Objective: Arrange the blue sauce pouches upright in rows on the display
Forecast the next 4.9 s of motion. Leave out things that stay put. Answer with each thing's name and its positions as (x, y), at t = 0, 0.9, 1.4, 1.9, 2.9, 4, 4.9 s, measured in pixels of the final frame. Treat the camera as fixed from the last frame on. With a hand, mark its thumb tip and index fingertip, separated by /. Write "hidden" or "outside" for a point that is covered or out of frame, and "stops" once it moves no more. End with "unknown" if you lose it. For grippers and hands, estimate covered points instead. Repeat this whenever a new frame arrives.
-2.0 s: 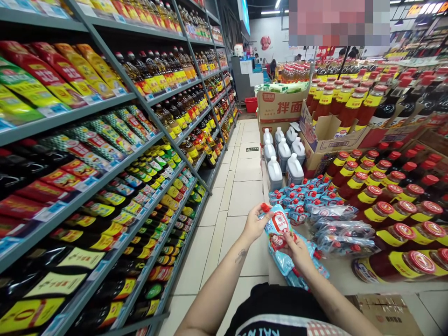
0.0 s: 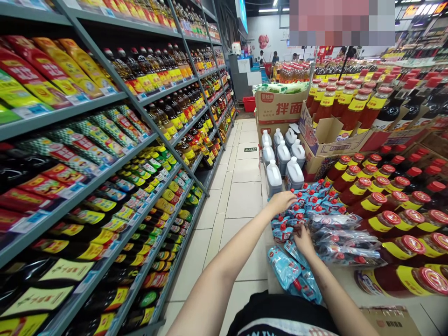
blue sauce pouch with red cap: (294, 250) (293, 249) (294, 252) (300, 255) (295, 232) (296, 231) (300, 236)
blue sauce pouch with red cap: (282, 265) (282, 265) (282, 265) (286, 272) (287, 273) (283, 269) (290, 268)
left hand: (294, 201)/(296, 202) (274, 195)/(275, 198) (267, 224)/(269, 219) (284, 267)/(281, 249) (272, 278)/(288, 264) (264, 241)/(265, 230) (293, 290)/(294, 266)

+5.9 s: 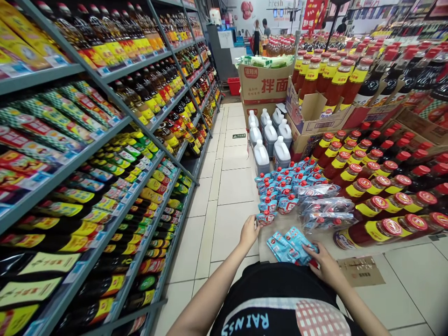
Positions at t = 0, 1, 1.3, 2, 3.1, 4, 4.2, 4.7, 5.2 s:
blue sauce pouch with red cap: (301, 244) (285, 234) (288, 234) (286, 211) stops
blue sauce pouch with red cap: (282, 248) (282, 248) (282, 248) (288, 252) (279, 238) (272, 228) (275, 224) (278, 222) (272, 222)
left hand: (260, 226)/(260, 221) (283, 243)/(285, 235) (288, 245)/(287, 235) (276, 257)/(290, 244) (282, 253)/(280, 240) (261, 231)/(262, 234) (265, 228)/(266, 229) (268, 226)/(270, 227) (269, 228)/(269, 230)
right hand: (314, 262)/(304, 247) (293, 225)/(289, 216) (293, 221)/(288, 220) (290, 210)/(287, 206) (287, 230)/(287, 232) (277, 229)/(281, 224) (282, 224)/(286, 222) (281, 228)/(285, 223) (314, 274)/(313, 253)

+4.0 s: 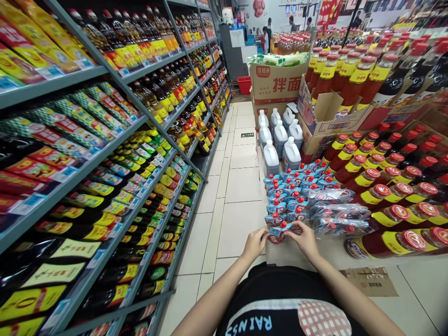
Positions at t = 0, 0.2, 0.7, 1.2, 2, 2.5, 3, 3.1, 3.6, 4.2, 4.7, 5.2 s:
left hand: (268, 234)/(270, 236) (273, 230)/(274, 232) (276, 229)/(278, 230) (277, 231)/(276, 233) outside outside outside/(440, 238) outside/(443, 238) (434, 261)/(438, 244) (447, 262)/(423, 239) outside outside
right hand: (286, 233)/(290, 228) (291, 228)/(295, 226) (289, 232)/(294, 227) (324, 283)/(323, 260) outside outside outside outside outside outside outside outside

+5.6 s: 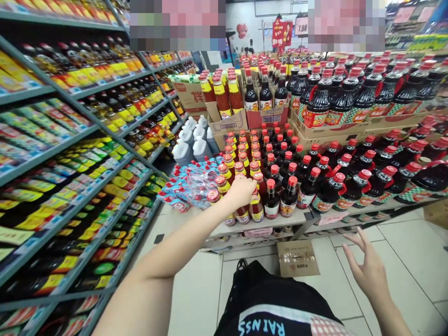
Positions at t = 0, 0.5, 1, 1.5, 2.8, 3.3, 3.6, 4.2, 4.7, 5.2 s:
left hand: (258, 198)/(254, 189) (259, 197)/(255, 187) (258, 198)/(255, 189) (280, 187)/(272, 183) (281, 189)/(275, 183) (319, 183)/(323, 175) (326, 181)/(321, 175) (327, 177)/(316, 172) (334, 171)/(318, 171) (313, 167)/(313, 161)
right hand: (344, 247)/(358, 228) (343, 242)/(358, 221) (331, 235)/(337, 215) (288, 190)/(296, 188) (301, 217)/(302, 203) outside outside (442, 316)/(427, 301) (412, 301)/(399, 287) (361, 220)/(355, 207)

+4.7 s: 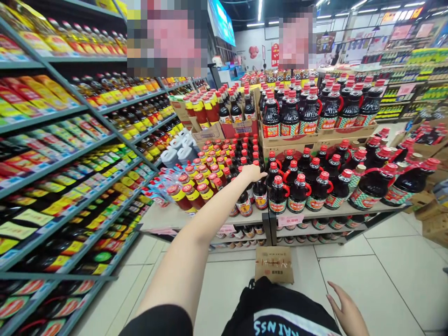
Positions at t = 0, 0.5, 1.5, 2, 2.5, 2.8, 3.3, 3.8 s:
left hand: (266, 173)/(257, 172) (256, 170)/(259, 165) (256, 155)/(258, 153) (247, 168)/(239, 168) (242, 173)/(241, 169) (241, 167)/(238, 165) (234, 189)/(236, 182) (236, 189)/(239, 177)
right hand: (330, 296)/(328, 285) (279, 214)/(281, 204) (250, 182)/(257, 180) stops

